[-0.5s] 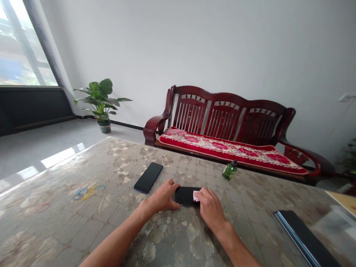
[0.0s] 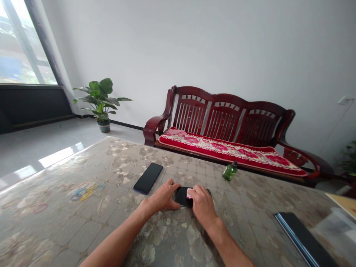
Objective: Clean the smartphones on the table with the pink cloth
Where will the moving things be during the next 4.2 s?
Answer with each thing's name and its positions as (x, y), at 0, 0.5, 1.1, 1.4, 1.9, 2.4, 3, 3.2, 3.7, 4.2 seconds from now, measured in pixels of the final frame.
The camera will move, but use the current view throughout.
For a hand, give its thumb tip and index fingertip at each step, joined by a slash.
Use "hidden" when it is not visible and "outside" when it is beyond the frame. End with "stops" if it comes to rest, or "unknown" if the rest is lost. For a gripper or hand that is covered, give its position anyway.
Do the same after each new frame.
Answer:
smartphone with rose-gold back: (192, 197) (193, 198) (193, 197) (192, 197) (192, 197) (192, 197) (192, 197) (195, 194) (190, 187) (196, 198)
small pink cloth: (190, 194) (184, 192) (189, 199) (205, 199) (206, 201) (202, 196) (207, 193) (213, 189) (220, 187) (204, 189)
left hand: (177, 208)/(181, 189) (177, 207)/(181, 190) (177, 207)/(181, 189) (178, 208)/(181, 189) (177, 207)/(181, 189) (177, 207)/(181, 190) (180, 207)/(183, 194) (181, 201)/(182, 196) (183, 187)/(181, 194) (184, 217)/(191, 196)
right hand: (195, 194)/(190, 198) (188, 192)/(184, 196) (195, 199)/(189, 202) (210, 201)/(202, 203) (210, 202)/(201, 204) (206, 197)/(198, 199) (211, 195)/(204, 191) (214, 190)/(212, 186) (220, 190)/(220, 186) (205, 191)/(203, 186)

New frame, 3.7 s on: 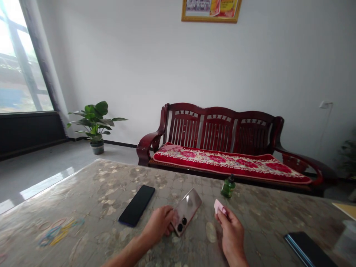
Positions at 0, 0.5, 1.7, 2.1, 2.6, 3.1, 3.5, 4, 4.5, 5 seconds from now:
smartphone with rose-gold back: (186, 211) (193, 225) stops
small pink cloth: (219, 208) (201, 212) (193, 220) (190, 206) (188, 212) (192, 214) (195, 211) (198, 208) (197, 203) (198, 205)
left hand: (177, 212)/(175, 222) (179, 253)/(187, 223) (191, 252)/(195, 240) (191, 250)/(191, 247) (190, 251)/(192, 246) unknown
right hand: (219, 211)/(220, 206) (202, 214)/(200, 209) (199, 223)/(191, 225) (193, 207)/(188, 212) (192, 211)/(186, 216) (196, 214)/(191, 220) (200, 212)/(194, 217) (204, 209)/(197, 213) (202, 203)/(196, 208) (202, 206)/(197, 212)

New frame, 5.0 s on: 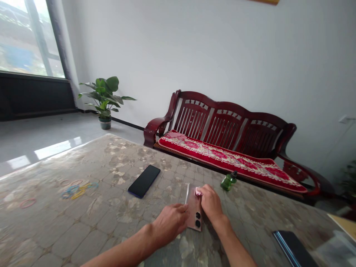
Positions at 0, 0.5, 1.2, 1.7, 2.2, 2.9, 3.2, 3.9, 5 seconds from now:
small pink cloth: (199, 191) (198, 196) (198, 193) (198, 195) (196, 193) (191, 189) (188, 197) (191, 202) (198, 202)
right hand: (203, 193)/(197, 197) (202, 198)/(196, 201) (201, 195)/(196, 199) (202, 197)/(197, 202) (200, 196)/(194, 199) (194, 191)/(189, 195) (192, 196)/(186, 200) (196, 201)/(190, 207) (204, 204)/(195, 205)

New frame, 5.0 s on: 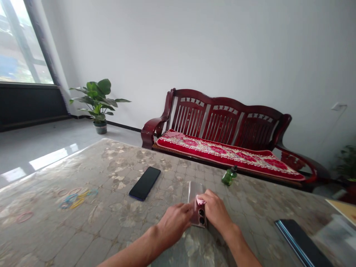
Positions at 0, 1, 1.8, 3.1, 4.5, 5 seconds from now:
smartphone with rose-gold back: (197, 204) (196, 203) (189, 199) (193, 206) hidden (193, 207)
small pink cloth: (200, 200) (209, 199) (210, 198) (196, 197) (187, 194) (192, 195)
left hand: (192, 222)/(191, 223) (192, 199)/(201, 195) (186, 214)/(184, 196) (186, 224)/(192, 218) unknown
right hand: (206, 200)/(197, 202) (211, 200)/(205, 196) (210, 198)/(206, 195) (199, 198)/(193, 200) (191, 192)/(187, 196) (197, 195)/(190, 198)

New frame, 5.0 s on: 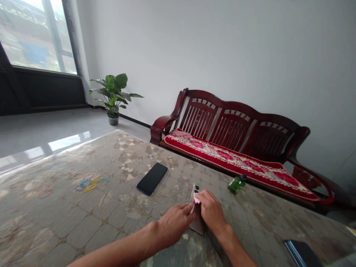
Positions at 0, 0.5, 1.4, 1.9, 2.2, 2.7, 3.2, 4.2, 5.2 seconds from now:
smartphone with rose-gold back: (198, 210) (198, 209) (199, 210) (198, 209) (198, 209) (198, 210) (198, 209) (191, 205) (189, 208)
small pink cloth: (197, 198) (198, 202) (201, 190) (202, 191) (201, 200) (202, 195) (203, 189) (206, 198) (195, 199)
left hand: (190, 225)/(196, 221) (190, 226)/(196, 222) (189, 227)/(194, 222) (190, 227)/(194, 222) (190, 227)/(195, 223) (190, 228)/(195, 223) (190, 227)/(196, 221) (182, 221)/(182, 204) (182, 222)/(184, 203)
right hand: (203, 199)/(195, 200) (205, 204)/(196, 204) (205, 191)/(199, 193) (205, 193)/(200, 193) (206, 201)/(199, 204) (207, 197)/(201, 200) (206, 190)/(201, 191) (209, 198)/(202, 198) (200, 199)/(192, 203)

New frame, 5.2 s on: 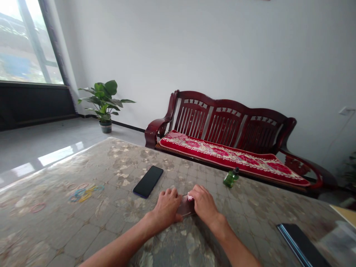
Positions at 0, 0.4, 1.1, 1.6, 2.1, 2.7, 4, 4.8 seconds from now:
smartphone with rose-gold back: (186, 205) (185, 205) (186, 203) (191, 201) stops
small pink cloth: (191, 197) (199, 202) (194, 206) (195, 186) (194, 194) (193, 192) (189, 194) (191, 196)
left hand: (180, 220)/(181, 201) (181, 219)/(181, 201) (182, 216)/(181, 200) (185, 221)/(187, 202) (183, 215)/(187, 206) (184, 216)/(187, 208) stops
right hand: (196, 196)/(189, 201) (204, 205)/(196, 206) (202, 207)/(192, 207) (198, 187)/(192, 186) (199, 195)/(192, 196) (198, 192)/(192, 193) (192, 190)/(190, 187) (192, 192)/(191, 192)

